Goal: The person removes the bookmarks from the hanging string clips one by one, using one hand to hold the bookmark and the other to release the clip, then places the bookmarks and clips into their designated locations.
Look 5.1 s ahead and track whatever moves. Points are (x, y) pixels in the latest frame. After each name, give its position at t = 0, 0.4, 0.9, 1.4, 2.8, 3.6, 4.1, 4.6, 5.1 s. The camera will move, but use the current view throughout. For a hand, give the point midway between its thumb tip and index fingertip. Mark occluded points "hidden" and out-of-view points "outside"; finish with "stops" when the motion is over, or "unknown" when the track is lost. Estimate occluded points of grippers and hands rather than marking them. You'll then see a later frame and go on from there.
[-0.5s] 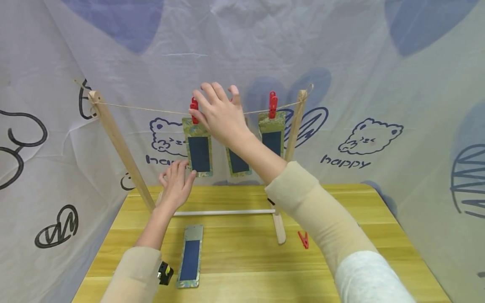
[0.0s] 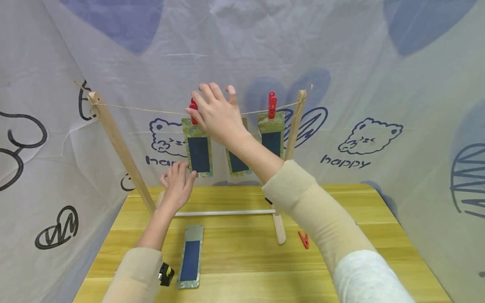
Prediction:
red plastic clip: (194, 110) (194, 112) (194, 113) (194, 113) (194, 111) (196, 105) (202, 102) (211, 103) (220, 109)
left hand: (194, 167) (194, 170) (193, 172) (191, 172) (188, 173) (188, 172) (187, 173) (186, 174) (186, 176)
right hand: (191, 105) (191, 107) (192, 107) (192, 107) (190, 108) (196, 102) (201, 97) (210, 101) (220, 108)

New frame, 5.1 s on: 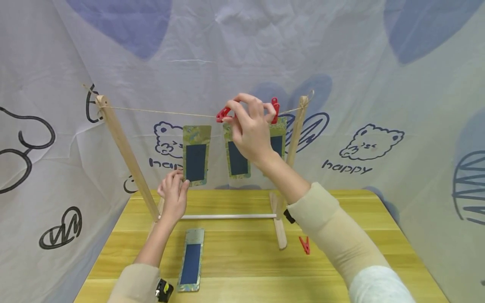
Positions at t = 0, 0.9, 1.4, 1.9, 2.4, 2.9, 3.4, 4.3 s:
green patterned bookmark with blue panel: (196, 157) (197, 162) (197, 167) (197, 172) (198, 180) (199, 186) (199, 192) (200, 202)
red plastic clip: (224, 114) (242, 129) (254, 140) (262, 150) (269, 158) (274, 165) (281, 170) (292, 184)
left hand: (189, 179) (190, 185) (191, 189) (191, 195) (191, 201) (194, 208) (194, 212) (195, 223)
right hand: (224, 113) (242, 129) (254, 139) (262, 148) (268, 157) (273, 164) (280, 169) (289, 181)

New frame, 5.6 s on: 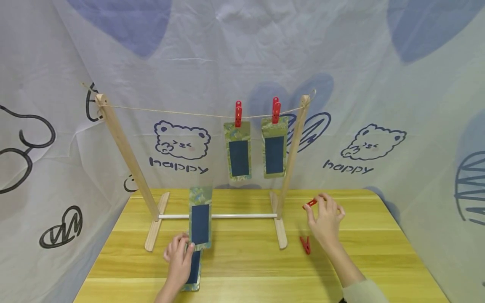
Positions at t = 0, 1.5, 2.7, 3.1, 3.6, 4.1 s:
green patterned bookmark with blue panel: (200, 219) (200, 232) (199, 242) (200, 246) (200, 250) (200, 253)
red plastic clip: (312, 203) (327, 223) (330, 233) (329, 236) (328, 239) hidden
left hand: (195, 238) (194, 252) (192, 261) (192, 263) (192, 266) (193, 269)
right hand: (304, 199) (317, 217) (319, 225) (320, 227) (318, 231) (318, 233)

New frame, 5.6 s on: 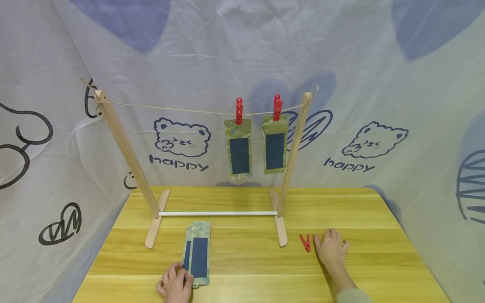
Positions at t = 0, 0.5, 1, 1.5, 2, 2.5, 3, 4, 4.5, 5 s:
left hand: (192, 271) (193, 271) (193, 272) (193, 272) (193, 272) (192, 272) (193, 272) (197, 251) (198, 236) (200, 223)
right hand: (315, 231) (312, 230) (312, 231) (313, 230) (313, 229) (313, 229) (313, 230) (311, 215) (308, 202) (306, 189)

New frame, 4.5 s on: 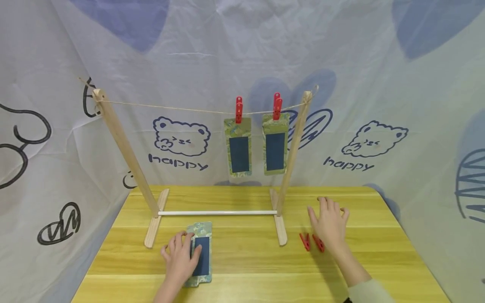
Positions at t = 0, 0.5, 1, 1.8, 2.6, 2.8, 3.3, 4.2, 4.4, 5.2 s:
left hand: (198, 235) (200, 222) (204, 209) (209, 192) (214, 177) (216, 175) (217, 169) (223, 164) (225, 163) (229, 162)
right hand: (308, 201) (306, 188) (301, 179) (288, 160) (279, 138) (275, 134) (265, 126) (247, 109) (243, 106) (237, 102)

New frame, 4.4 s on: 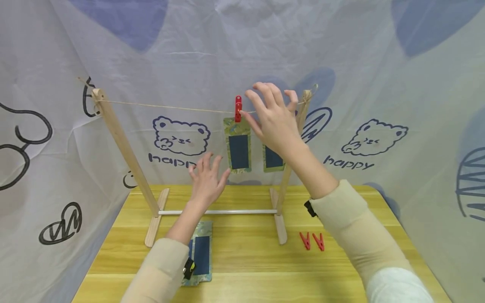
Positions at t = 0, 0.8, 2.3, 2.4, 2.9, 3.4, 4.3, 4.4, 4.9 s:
right hand: (242, 106) (236, 102) (234, 104) (234, 104) (236, 103) (236, 104) (233, 102) (233, 101) (235, 97)

